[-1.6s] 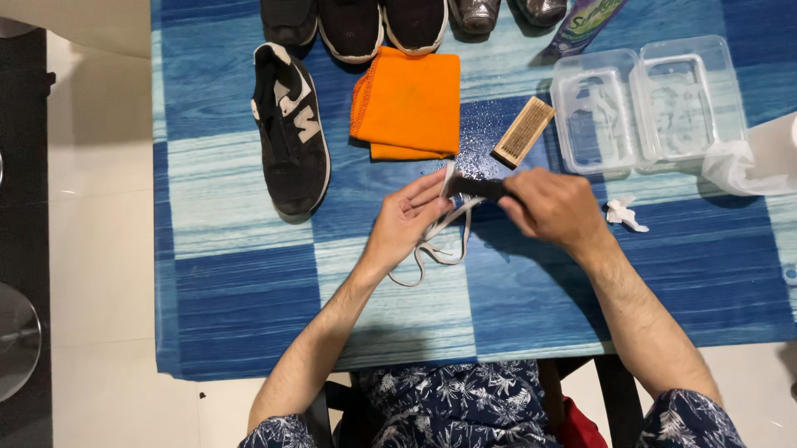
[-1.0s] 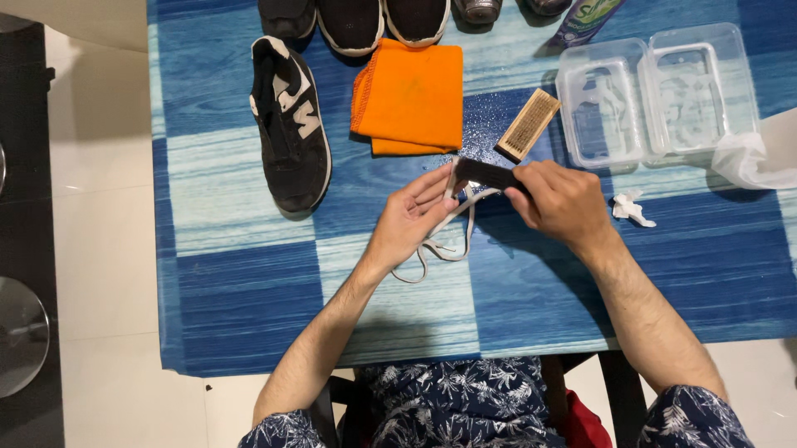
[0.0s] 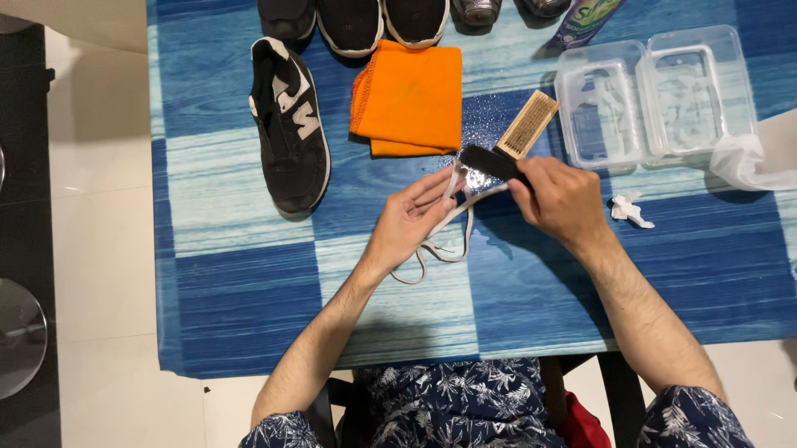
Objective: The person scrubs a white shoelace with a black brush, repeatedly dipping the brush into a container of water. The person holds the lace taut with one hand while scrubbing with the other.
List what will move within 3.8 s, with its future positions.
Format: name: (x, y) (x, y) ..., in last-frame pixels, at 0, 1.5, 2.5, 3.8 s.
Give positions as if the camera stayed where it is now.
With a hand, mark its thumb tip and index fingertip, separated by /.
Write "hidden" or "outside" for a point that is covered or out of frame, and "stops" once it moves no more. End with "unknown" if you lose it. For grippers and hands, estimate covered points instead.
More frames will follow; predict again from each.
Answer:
black scrub brush: (498, 165) (500, 163) (491, 181) (499, 157)

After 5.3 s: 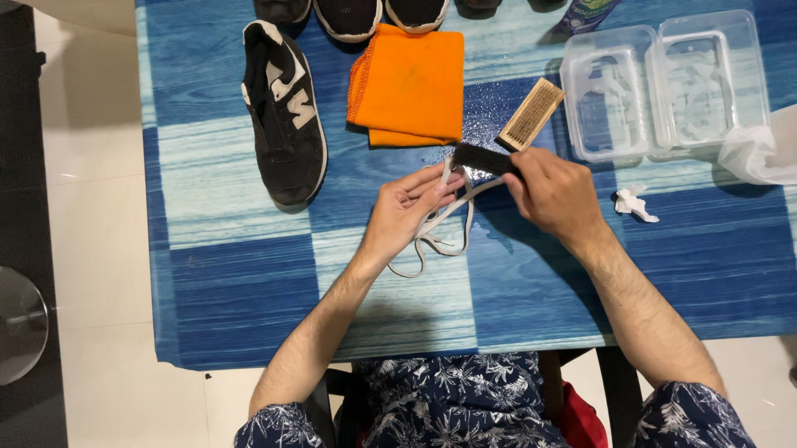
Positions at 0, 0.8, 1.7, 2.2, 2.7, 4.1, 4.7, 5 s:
black scrub brush: (492, 162) (485, 175) (483, 183) (494, 170) (485, 176) (504, 164) (499, 164) (497, 167)
right hand: (505, 176)/(512, 159) (501, 185)/(504, 169) (501, 190)/(504, 177) (511, 183)/(516, 167) (501, 184)/(506, 170) (518, 178)/(526, 159) stops

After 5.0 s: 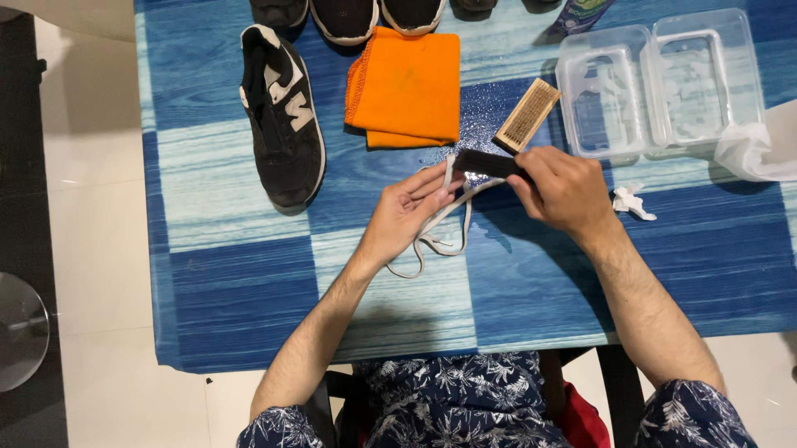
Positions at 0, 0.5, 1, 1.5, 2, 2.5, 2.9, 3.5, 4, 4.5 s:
black scrub brush: (494, 165) (493, 172) (490, 182) (491, 178) (497, 168) (494, 171) (492, 168) (488, 166) (480, 185) (491, 177)
right hand: (510, 177)/(519, 162) (510, 180)/(513, 164) (507, 188)/(511, 175) (510, 186)/(514, 172) (512, 179)/(517, 162) (512, 179)/(514, 167) (510, 178)/(516, 165) (505, 177)/(512, 164) (499, 192)/(503, 181) (510, 188)/(513, 173)

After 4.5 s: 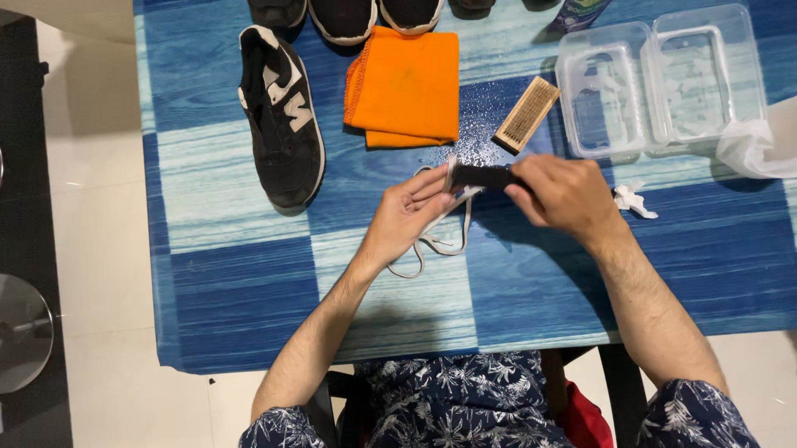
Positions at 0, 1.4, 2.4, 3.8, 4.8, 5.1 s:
black scrub brush: (491, 177) (507, 166) (654, 119) (738, 114) (735, 113) (746, 106)
white shoelace: (435, 223) (437, 223) (456, 224) (483, 206) (477, 208) (476, 209)
left hand: (451, 199)/(451, 161) (449, 195)/(453, 171) (490, 183)/(499, 159) (514, 169)/(526, 149) stops
right hand: (510, 188)/(514, 173) (528, 167)/(530, 164) (674, 140)/(675, 131) (737, 117)/(751, 114) (735, 115)/(752, 113) (744, 113)/(765, 108)

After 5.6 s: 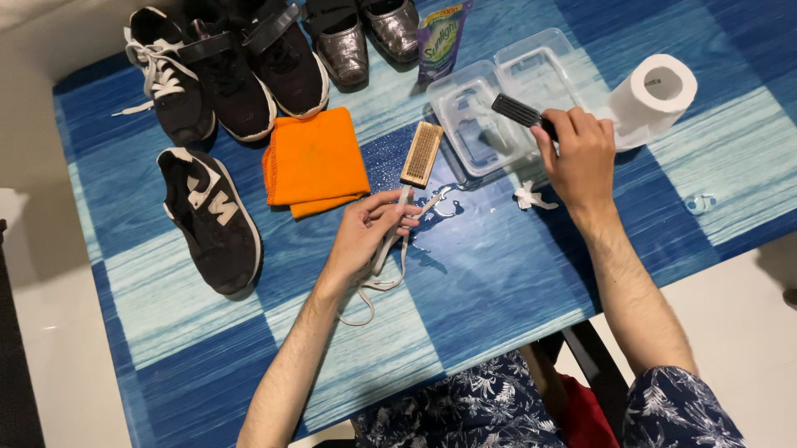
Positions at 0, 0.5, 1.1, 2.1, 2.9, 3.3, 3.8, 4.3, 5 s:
black scrub brush: (526, 116) (520, 127) (518, 128) (510, 137) (510, 136) (442, 176) (401, 214) (399, 209) (401, 201)
white shoelace: (385, 250) (382, 251) (374, 255) (371, 252) (367, 255) (363, 260) stops
left hand: (401, 207)/(409, 191) (395, 210)/(404, 192) (387, 217)/(394, 200) (382, 209)/(391, 195) (382, 212)/(391, 198) (370, 216)/(375, 195) (354, 228)/(350, 203) (367, 234)/(359, 203) (366, 235)/(360, 203)
right hand: (532, 127)/(546, 116) (527, 137)/(539, 127) (529, 139)/(540, 129) (522, 145)/(526, 138) (524, 148)/(529, 141) (468, 185)/(457, 183) (411, 221)/(409, 204) (412, 216)/(412, 200) (415, 211)/(418, 194)

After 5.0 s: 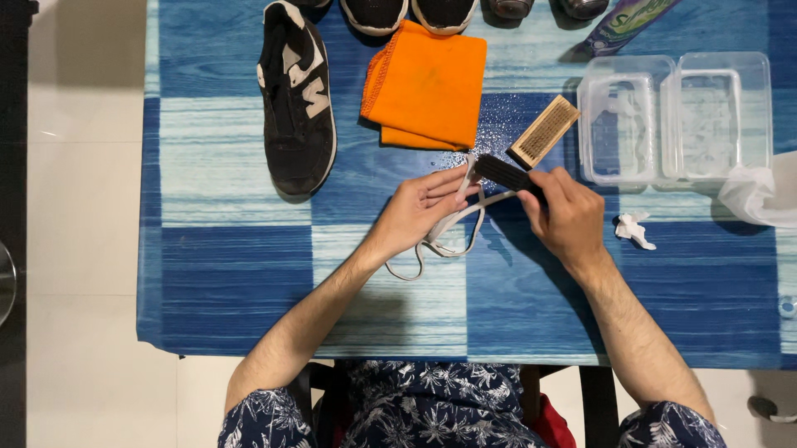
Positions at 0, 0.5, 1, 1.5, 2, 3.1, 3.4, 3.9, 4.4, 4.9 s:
black scrub brush: (509, 177) (502, 189) (514, 180) (511, 185) (510, 191) (517, 189) (512, 196) (522, 180) (513, 182) (507, 189)

